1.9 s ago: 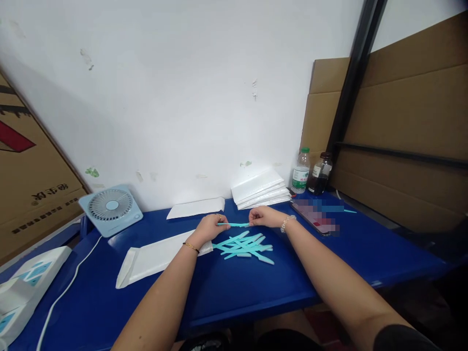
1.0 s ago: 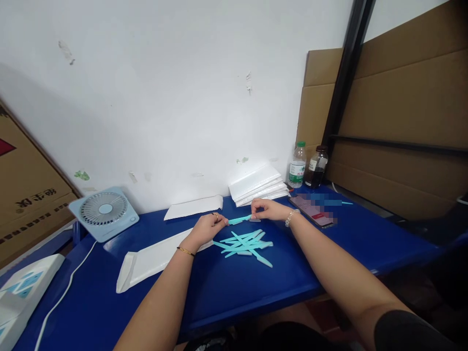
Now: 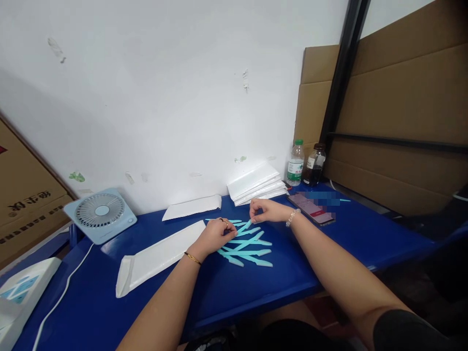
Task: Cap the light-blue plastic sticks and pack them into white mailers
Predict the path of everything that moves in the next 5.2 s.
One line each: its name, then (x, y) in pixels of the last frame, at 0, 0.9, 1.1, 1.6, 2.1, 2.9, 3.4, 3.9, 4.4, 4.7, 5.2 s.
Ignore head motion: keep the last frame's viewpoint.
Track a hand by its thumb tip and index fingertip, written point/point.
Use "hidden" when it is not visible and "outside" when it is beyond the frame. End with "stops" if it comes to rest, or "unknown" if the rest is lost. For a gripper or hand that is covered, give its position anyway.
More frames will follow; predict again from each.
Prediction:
light-blue plastic stick: hidden (250, 260) (250, 260) (250, 260) (250, 260) (250, 260) (249, 241) (234, 226) hidden hidden hidden
light-blue plastic stick: hidden (246, 255) (246, 255) (246, 255) (246, 255) (246, 255) (246, 255) (246, 255) (244, 230) (236, 229) hidden
light-blue plastic stick: hidden (223, 263) (223, 263) (223, 263) (223, 263) (223, 263) (223, 263) (223, 263) (223, 263) (223, 263) (238, 239)
left hand: (238, 233)/(237, 236) (235, 234)/(230, 236) (228, 228)/(224, 230) (242, 238)/(238, 240) (232, 234)/(230, 227) (226, 226)/(222, 224) (243, 241)/(240, 244) (235, 231)/(229, 225) (239, 234)/(235, 234) (231, 229)/(227, 228) (237, 242)/(234, 245)
right hand: (252, 223)/(253, 221) (255, 230)/(257, 226) (260, 220)/(262, 218) (257, 234)/(258, 229) (263, 237)/(263, 229) (261, 219)/(263, 218) (261, 236)/(262, 234) (258, 213)/(259, 215) (257, 228)/(257, 229) (257, 217)/(259, 219) (249, 233)/(247, 231)

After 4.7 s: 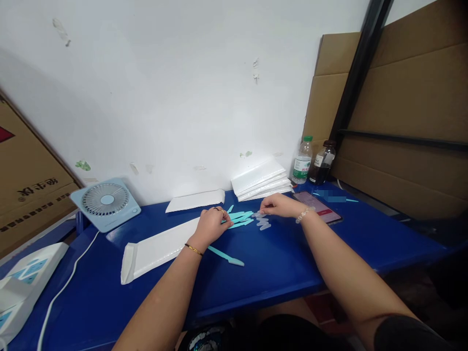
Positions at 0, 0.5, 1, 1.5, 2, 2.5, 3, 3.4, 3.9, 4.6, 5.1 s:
light-blue plastic stick: (225, 256) (241, 234) (240, 230) (240, 230) hidden hidden hidden hidden hidden hidden hidden
light-blue plastic stick: hidden hidden hidden (237, 218) (237, 244) stops
left hand: (234, 224)/(229, 223) (240, 237)/(237, 240) (231, 219)/(228, 221) (234, 222)/(231, 224) (233, 227)/(229, 224) (234, 233)/(232, 230) (230, 223)/(227, 225) (232, 223)/(228, 225) (232, 230)/(232, 228) (235, 235)/(232, 237) (226, 220)/(226, 223)
right hand: (261, 214)/(262, 216) (252, 229)/(250, 227) (258, 203)/(255, 201) (249, 215)/(248, 213) (266, 225)/(264, 223) (269, 225)/(266, 224) (260, 209)/(262, 205) (258, 213)/(260, 209) (264, 226)/(262, 221) (259, 230)/(258, 229) (258, 214)/(258, 214)

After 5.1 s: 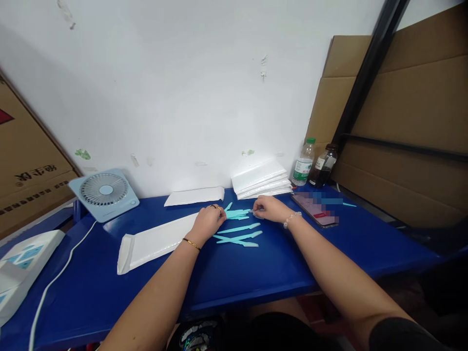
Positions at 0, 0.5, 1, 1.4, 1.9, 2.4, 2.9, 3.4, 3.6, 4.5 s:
right hand: (257, 213)/(256, 213) (261, 221)/(258, 218) (253, 205)/(250, 205) (249, 215)/(246, 214) (268, 219)/(268, 217) (256, 206)/(255, 206) (255, 201)/(255, 201) (256, 213)/(253, 213) (266, 211)/(264, 210) (255, 204)/(254, 204)

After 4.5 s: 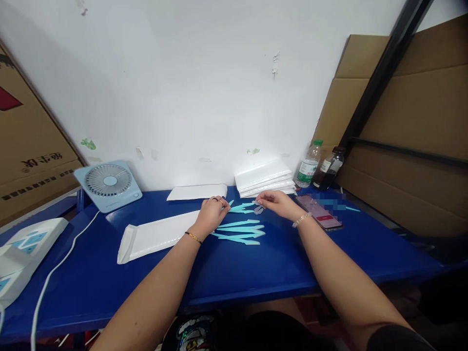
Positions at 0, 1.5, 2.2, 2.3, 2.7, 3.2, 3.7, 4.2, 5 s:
right hand: (259, 202)/(257, 203) (262, 204)/(265, 206) (265, 204)/(266, 205) (265, 204)/(266, 205) (264, 204)/(265, 205) (263, 206)/(262, 207) (262, 207)/(264, 208) (252, 208)/(254, 210) (255, 207)/(257, 207)

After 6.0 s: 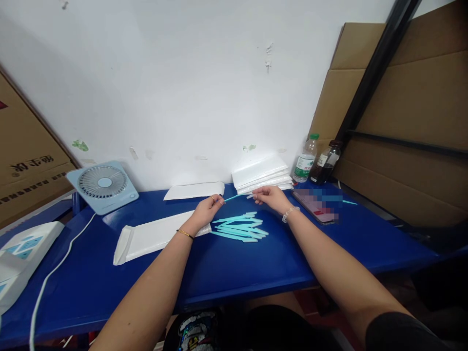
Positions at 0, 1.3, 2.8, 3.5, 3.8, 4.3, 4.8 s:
white padded mailer: (159, 236) (159, 236) (159, 236) (159, 236) (167, 241) (246, 255) (235, 236)
bunch of light-blue plastic sticks: (240, 228) (240, 228) (255, 187) (237, 206) (245, 198) (260, 195) (290, 223)
left hand: (223, 201)/(222, 206) (226, 201)/(226, 208) (226, 170)/(220, 156) (225, 209)/(221, 197) (169, 232)/(152, 222) (223, 287)/(241, 224) (248, 248)/(248, 221)
right hand: (253, 195)/(253, 194) (252, 195)/(251, 197) (243, 188)/(244, 189) (228, 218)/(233, 222) (234, 207)/(242, 211) (255, 203)/(256, 205) (302, 223)/(299, 223)

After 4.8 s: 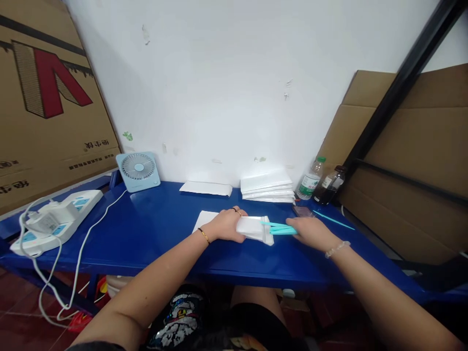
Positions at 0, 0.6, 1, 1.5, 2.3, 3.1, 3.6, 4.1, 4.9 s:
white padded mailer: (234, 226) (242, 205) (234, 208) (224, 207) (239, 184) (262, 174) stops
white padded mailer: (206, 188) (206, 188) (206, 188) (206, 188) (206, 188) (205, 188) (205, 198) (214, 193) (190, 177)
bunch of light-blue plastic sticks: (283, 229) (272, 194) hidden hidden hidden hidden hidden hidden hidden
left hand: (243, 240)/(247, 219) (249, 217)/(246, 196) (242, 206)/(237, 190) (227, 203)/(231, 189) (219, 186)/(217, 175) (206, 192)/(204, 192) (200, 185)/(202, 188) (208, 174)/(204, 171) (207, 182)/(198, 159)
right hand: (294, 231)/(292, 231) (286, 186)/(286, 191) (260, 165)/(246, 164) (254, 192)/(243, 186) (254, 158)/(262, 167) (237, 186)/(237, 176) (229, 203)/(222, 201) (236, 226)/(236, 198) (234, 226)/(229, 211)

